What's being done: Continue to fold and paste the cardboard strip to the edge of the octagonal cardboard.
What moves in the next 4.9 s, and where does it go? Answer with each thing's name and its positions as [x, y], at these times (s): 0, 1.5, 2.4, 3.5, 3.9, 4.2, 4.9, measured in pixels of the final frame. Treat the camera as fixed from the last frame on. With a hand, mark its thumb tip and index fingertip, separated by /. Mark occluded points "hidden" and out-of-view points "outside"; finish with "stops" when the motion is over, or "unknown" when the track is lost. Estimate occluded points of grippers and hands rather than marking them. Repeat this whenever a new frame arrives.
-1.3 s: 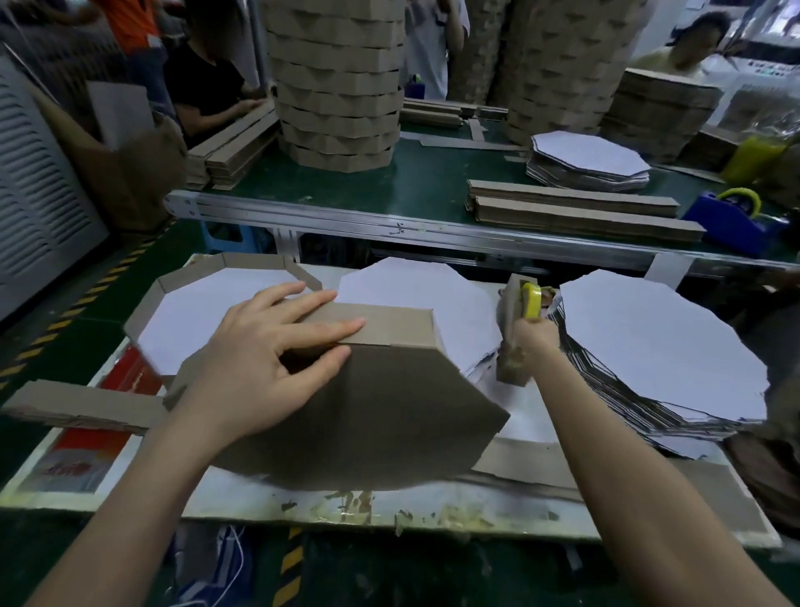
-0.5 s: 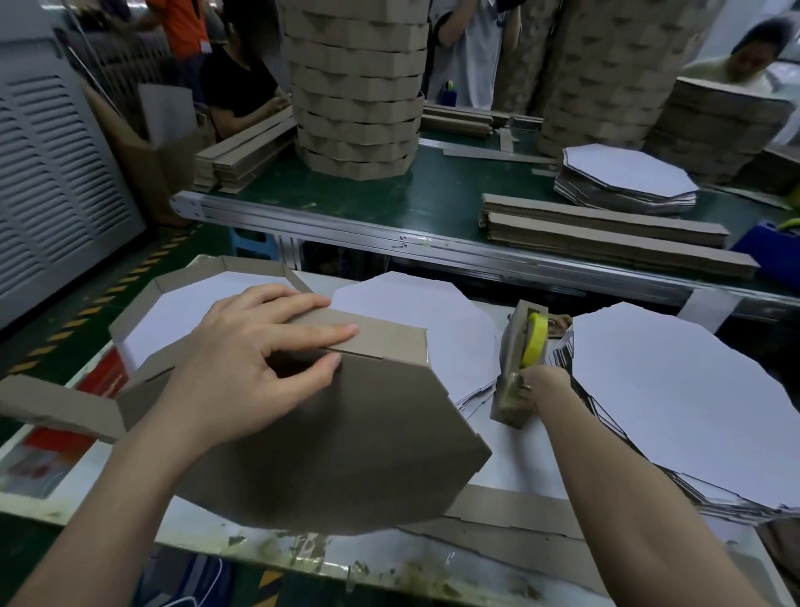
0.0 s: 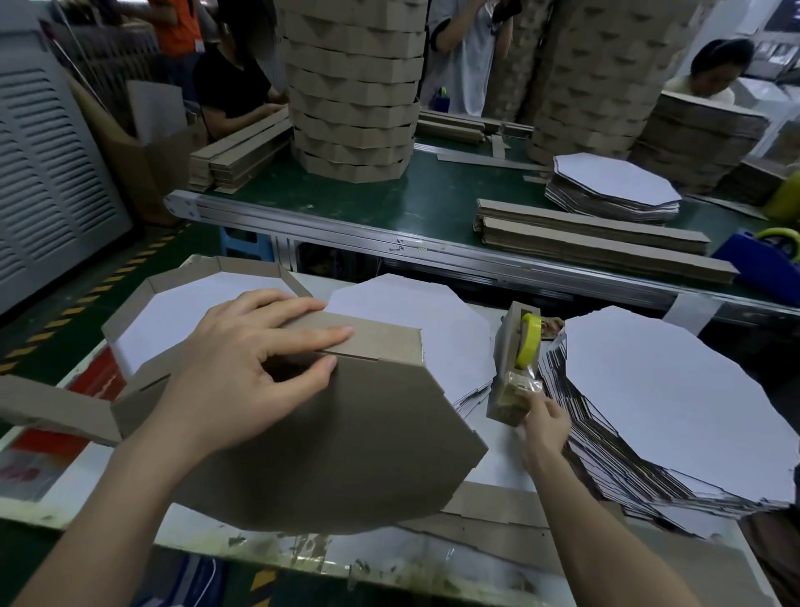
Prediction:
octagonal cardboard tray with partly attached rim: [306, 426] [253, 433] [263, 442] [186, 513] [185, 513] [182, 508] [202, 495]
left hand: [330, 354]/[352, 321] [264, 364]/[292, 329] [261, 373]/[293, 342] [224, 435]/[251, 398] [222, 440]/[220, 415] [204, 436]/[270, 398] [286, 429]/[315, 389]
right hand: [527, 398]/[520, 400] [519, 410]/[522, 416] [468, 329]/[506, 296] [282, 426]/[310, 447] [277, 424]/[312, 448] [279, 426]/[312, 449] [305, 436]/[329, 457]

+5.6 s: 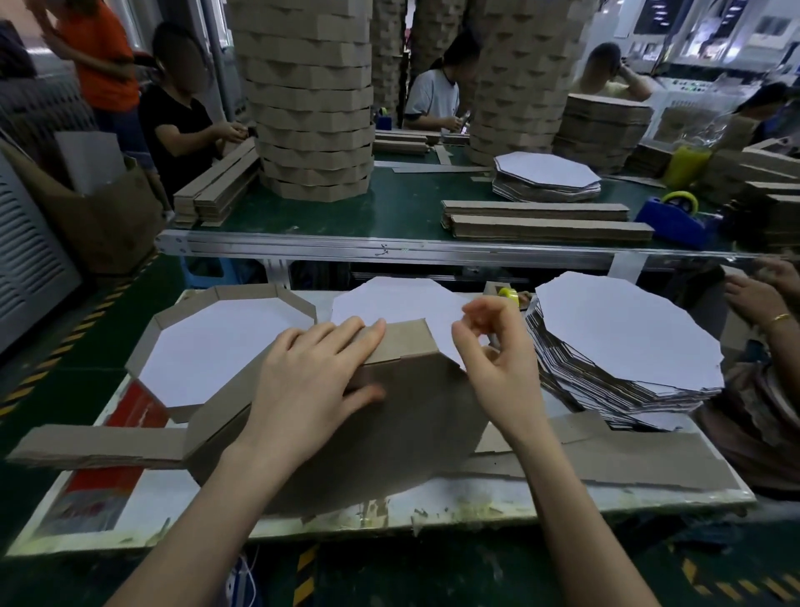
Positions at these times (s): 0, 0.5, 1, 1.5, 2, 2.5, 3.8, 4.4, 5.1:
octagonal cardboard tray with partly attached rim: [340, 419] [343, 422] [371, 416] [351, 423] [343, 423] [343, 420] [372, 407] [410, 373] [406, 370]
left hand: [374, 401]/[369, 331] [464, 382]/[443, 285] [382, 387]/[340, 299] [349, 390]/[305, 310] [357, 381]/[338, 314] [350, 378]/[344, 329] [376, 345]/[384, 323] [426, 308]/[425, 295] [425, 305]/[420, 296]
right hand: [456, 322]/[460, 308] [438, 334]/[425, 354] [417, 325]/[412, 329] [386, 318]/[395, 332] [376, 320]/[384, 343] [374, 311]/[393, 348] [502, 311]/[490, 307] [508, 347]/[508, 347] [526, 350]/[523, 353]

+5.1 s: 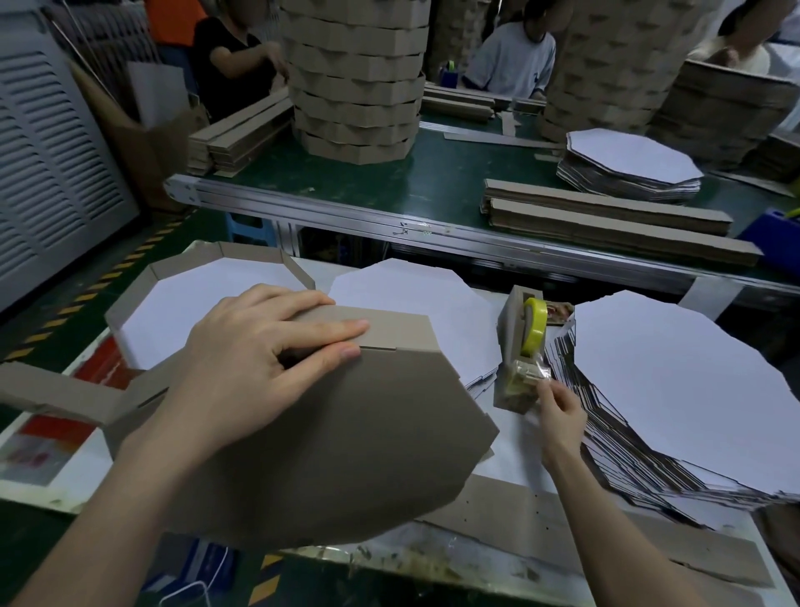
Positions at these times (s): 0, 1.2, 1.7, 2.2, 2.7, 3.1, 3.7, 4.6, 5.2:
octagonal cardboard tray with partly attached rim: [306, 429] [297, 437] [220, 479] [182, 513] [174, 521] [171, 521] [181, 509] [198, 503] [216, 497]
left hand: [351, 340]/[366, 317] [329, 346]/[352, 321] [260, 399]/[293, 351] [230, 428]/[252, 354] [204, 448]/[273, 387] [211, 447]/[284, 394] [263, 444]/[299, 402] [270, 469]/[291, 364] [310, 471]/[304, 323]
right hand: [539, 386]/[534, 387] [505, 359]/[516, 352] [325, 286]/[337, 252] [294, 406]/[310, 357] [273, 432]/[320, 355] [265, 452]/[317, 358] [292, 446]/[332, 344] [343, 391]/[353, 339] [342, 394]/[356, 343]

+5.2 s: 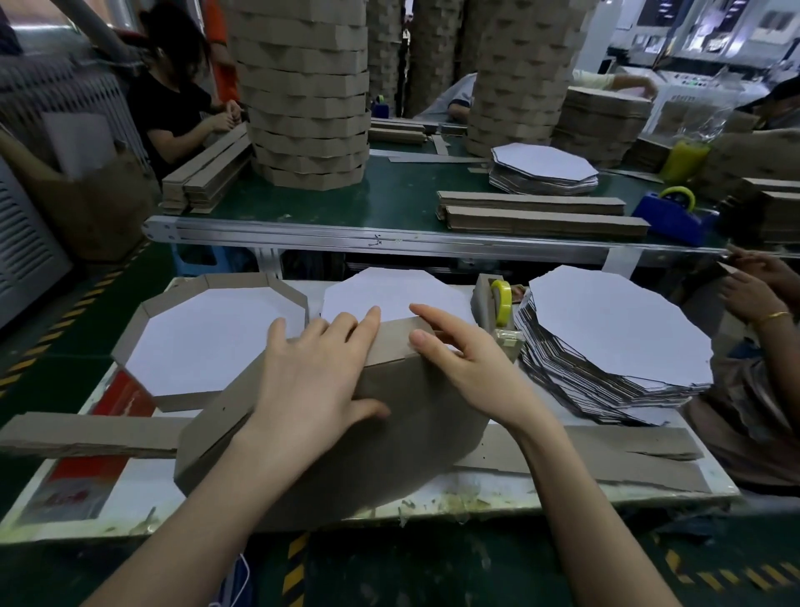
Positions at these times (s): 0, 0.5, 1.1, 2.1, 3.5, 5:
octagonal cardboard tray with partly attached rim: [335, 426] [367, 414] [322, 430] [309, 427] [416, 362] [355, 391]
left hand: [397, 395]/[378, 291] [409, 386]/[371, 279] [305, 403]/[269, 308] [290, 381]/[293, 329] [443, 302]/[445, 293] [348, 330]/[350, 309]
right hand: [412, 335]/[408, 305] [449, 325]/[460, 351] [385, 327]/[389, 346] [364, 329]/[367, 344] [500, 332]/[500, 328] [428, 252]/[444, 214]

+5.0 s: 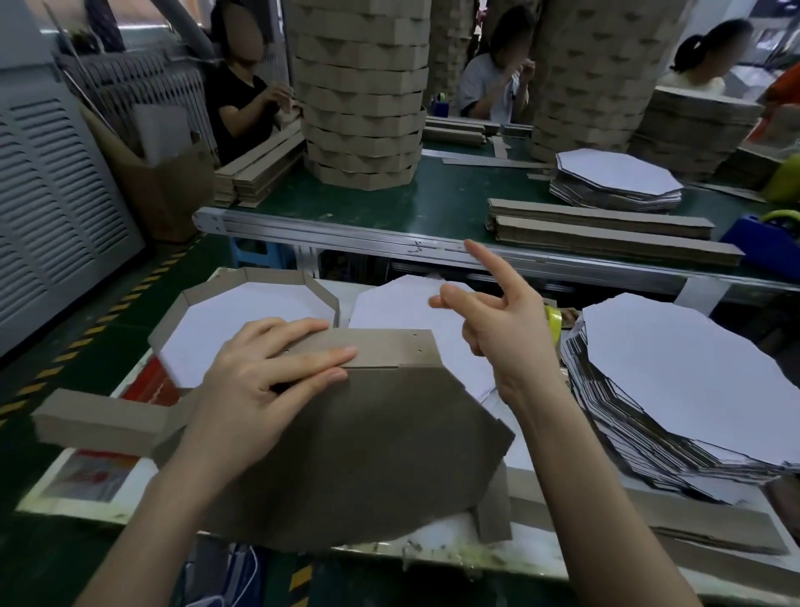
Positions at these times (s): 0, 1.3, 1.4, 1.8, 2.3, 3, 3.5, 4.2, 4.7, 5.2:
octagonal cardboard tray with partly attached rim: [335, 442] [251, 490] [250, 489] [255, 487] [280, 482] [319, 481] [314, 489] [298, 485] [300, 492] [303, 497]
short creased cardboard strip: [494, 507] [494, 507] [494, 507] [494, 507] [494, 507] [481, 475] [482, 462] [554, 387] [585, 358] [514, 262]
left hand: [335, 369]/[346, 340] [280, 421]/[330, 380] [287, 420]/[334, 385] [300, 423]/[335, 381] [338, 430]/[346, 388] [324, 461]/[354, 398] [322, 469]/[352, 405] [397, 493]/[394, 360] [413, 509]/[418, 361] [411, 503]/[398, 315]
right hand: [446, 280]/[473, 235] [314, 416]/[363, 370] [316, 421]/[374, 362] [332, 418]/[384, 336] [527, 374]/[520, 360] [465, 424]/[478, 446] [488, 424]/[488, 433] [640, 254]/[619, 271] [668, 213]/[653, 267] unknown

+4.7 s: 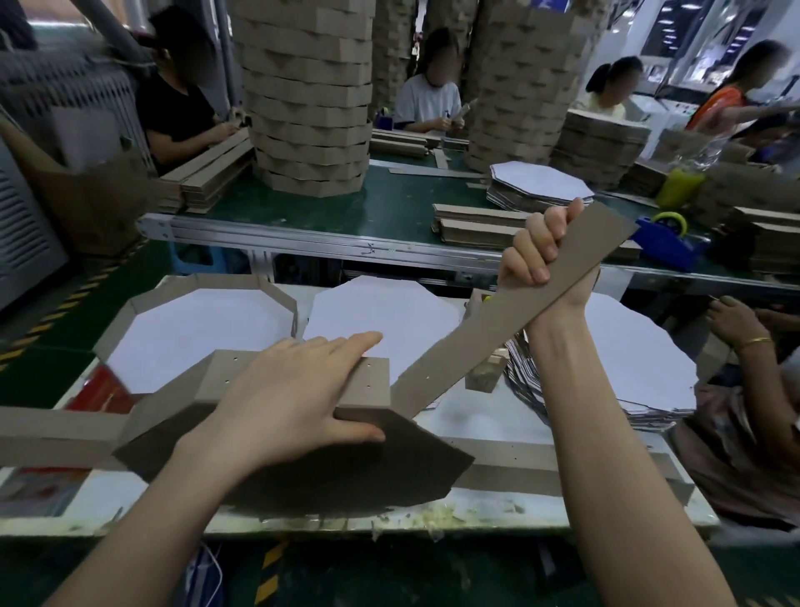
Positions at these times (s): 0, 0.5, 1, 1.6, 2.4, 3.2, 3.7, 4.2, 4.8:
octagonal cardboard tray with partly attached rim: [295, 436] [300, 435] [294, 423] [290, 411] [288, 414] [295, 413] [289, 409] [271, 416] [318, 435]
short creased cardboard strip: [512, 307] [437, 213] [355, 110] [406, 281] [400, 273] [431, 282] [403, 306] [419, 304] [392, 353]
left hand: [392, 436]/[386, 325] [388, 438]/[371, 282] [384, 416]/[335, 254] [380, 392]/[341, 253] [379, 400]/[337, 245] [387, 416]/[386, 273] [382, 394]/[356, 267] [363, 402]/[341, 304] [299, 416]/[285, 341]

